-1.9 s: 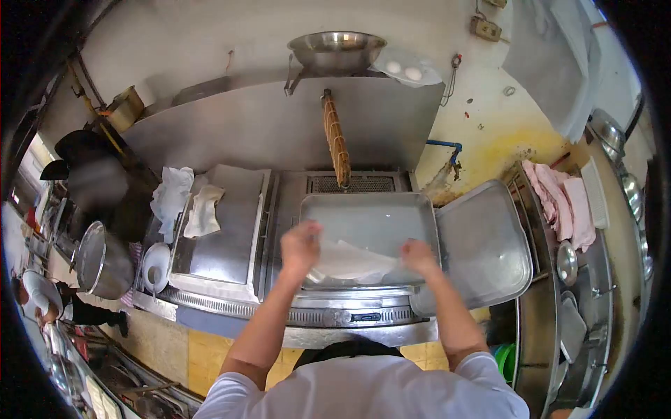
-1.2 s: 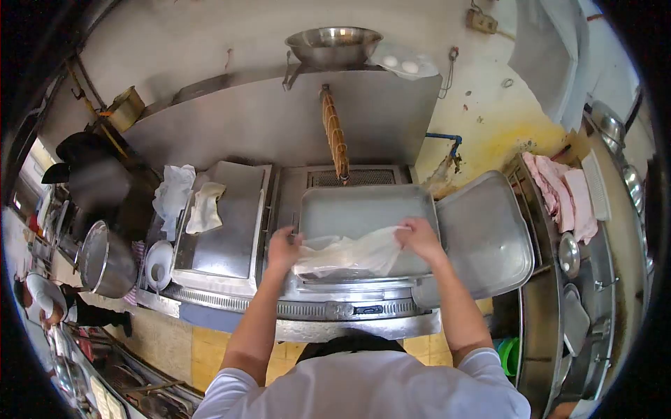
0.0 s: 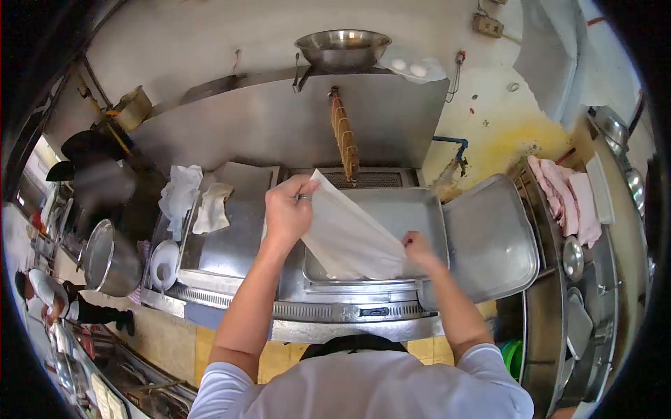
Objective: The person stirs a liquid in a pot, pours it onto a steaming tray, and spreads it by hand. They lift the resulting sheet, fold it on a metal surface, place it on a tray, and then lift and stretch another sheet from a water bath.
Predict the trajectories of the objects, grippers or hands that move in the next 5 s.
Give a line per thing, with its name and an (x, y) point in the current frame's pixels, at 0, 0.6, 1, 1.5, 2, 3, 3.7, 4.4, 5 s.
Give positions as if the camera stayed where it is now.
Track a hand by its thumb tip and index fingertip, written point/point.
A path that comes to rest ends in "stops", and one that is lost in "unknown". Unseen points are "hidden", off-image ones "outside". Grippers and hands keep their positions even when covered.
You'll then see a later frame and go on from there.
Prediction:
thin white steaming cloth: (346, 238) (354, 244) (342, 241) (365, 261) (357, 251) (394, 245) (372, 235) (373, 232) (363, 239)
left hand: (308, 198)/(317, 183) (333, 195)/(338, 189) (292, 202)/(293, 197) (358, 230)/(363, 225) (343, 208)/(353, 198) (346, 249)/(329, 252) (312, 202)/(311, 202) (323, 267)/(325, 264) (328, 321)/(324, 312)
right hand: (399, 240)/(397, 238) (388, 229)/(381, 222) (408, 248)/(406, 246) (380, 231)/(376, 222) (386, 232)/(382, 215) (463, 195)/(457, 202) (447, 198)/(442, 204) (426, 267)/(429, 264) (336, 319)/(330, 302)

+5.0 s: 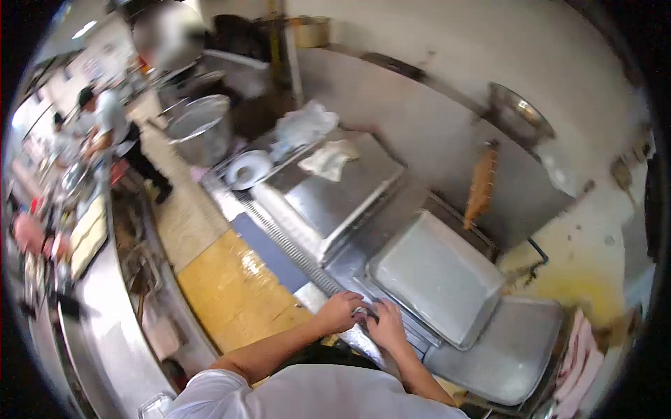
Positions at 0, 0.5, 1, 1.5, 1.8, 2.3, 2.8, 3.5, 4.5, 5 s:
left hand: (363, 316)/(365, 307) (286, 332)/(282, 323) (189, 339)/(186, 337) (151, 339)/(150, 340) (136, 324)/(136, 326) (118, 347)/(121, 351) (115, 395)/(118, 399) (114, 393)/(117, 395) (106, 389)/(110, 393) (110, 388)/(114, 393)
right hand: (369, 319)/(375, 304) (300, 328)/(301, 310) (194, 330)/(192, 317) (151, 327)/(149, 323) (132, 311)/(131, 309) (109, 322)/(108, 322) (93, 352)/(93, 351) (94, 361)/(94, 361) (97, 361)/(101, 363) (93, 346)/(94, 346)

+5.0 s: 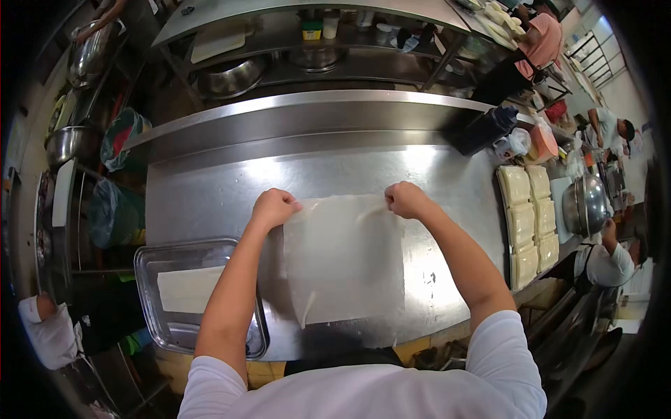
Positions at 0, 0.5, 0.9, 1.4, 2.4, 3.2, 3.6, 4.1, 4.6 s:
translucent rice noodle sheet: (344, 258) (347, 272) (345, 278) (339, 277) (338, 281) (339, 282) (342, 278) stops
left hand: (300, 207)/(292, 205) (289, 253)/(289, 250) (297, 298)/(295, 293) (287, 285)/(284, 280) (293, 259)/(289, 258) (297, 298)/(293, 294) (305, 263)/(298, 251) (294, 258)/(292, 255) (301, 253)/(295, 248)
right hand: (393, 202)/(392, 204) (410, 237)/(409, 232) (373, 280)/(376, 256) (346, 273)/(362, 244) (300, 257)/(298, 244) (307, 269)/(307, 261) (303, 258)/(300, 250) (357, 257)/(348, 253) (397, 245)/(392, 245)

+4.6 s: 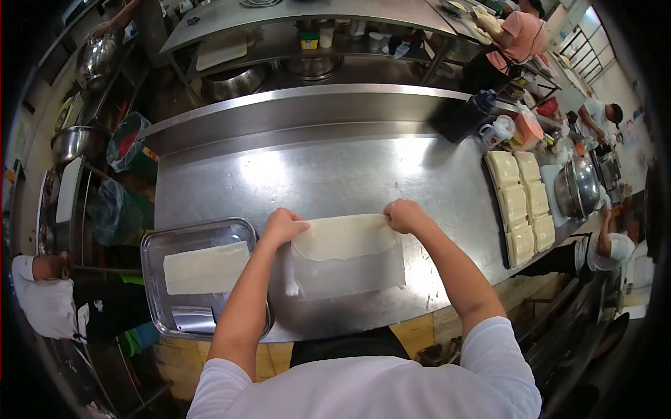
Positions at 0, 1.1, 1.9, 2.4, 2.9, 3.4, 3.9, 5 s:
translucent rice noodle sheet: (347, 253) (360, 288) (348, 294) (350, 294) (389, 303) (501, 332) (292, 325) (192, 276)
left hand: (305, 226)/(299, 223) (295, 294)/(293, 289) (291, 288)/(284, 279) (308, 289)/(303, 289) (367, 296)/(356, 297) (510, 313)/(500, 314) (219, 312)/(215, 314) (152, 263)/(154, 264)
right hand: (394, 218)/(390, 219) (420, 277)/(420, 274) (303, 282)/(307, 275) (347, 296)/(347, 287) (412, 313)/(412, 303) (431, 291)/(425, 281) (355, 310)/(346, 300) (226, 265)/(224, 259)

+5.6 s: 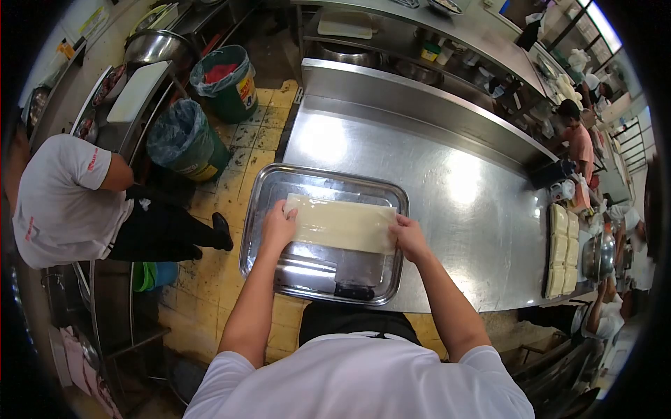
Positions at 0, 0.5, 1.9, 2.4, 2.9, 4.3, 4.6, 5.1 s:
left hand: (295, 212)/(285, 205) (285, 224)/(271, 214) outside outside outside outside stops
right hand: (389, 226)/(385, 217) (399, 251)/(404, 238) outside outside outside outside outside outside

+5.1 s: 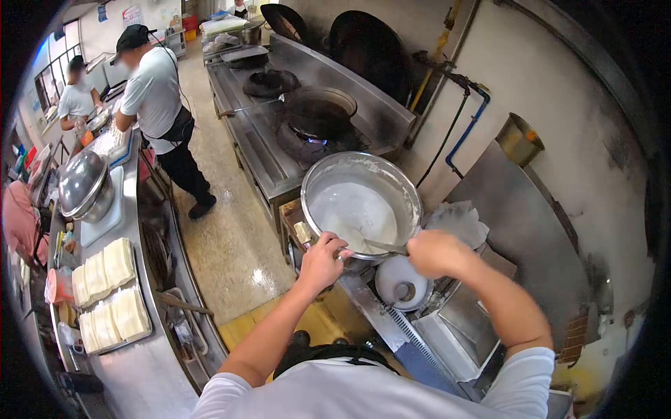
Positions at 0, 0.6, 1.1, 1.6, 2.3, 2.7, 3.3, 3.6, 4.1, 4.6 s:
long-handled metal ladle: (380, 245) (399, 238) (381, 222) (375, 245) (370, 241) (391, 229) (382, 222) (398, 244) (392, 229) (374, 242)
right hand: (418, 261)/(423, 258) (432, 253)/(431, 252) (407, 261)/(411, 253) (412, 261)/(412, 261) (409, 266)/(409, 264) (420, 259)/(420, 258) (408, 263)/(410, 257) (427, 255)/(427, 254) (415, 261)/(418, 259) (397, 259)/(401, 261)

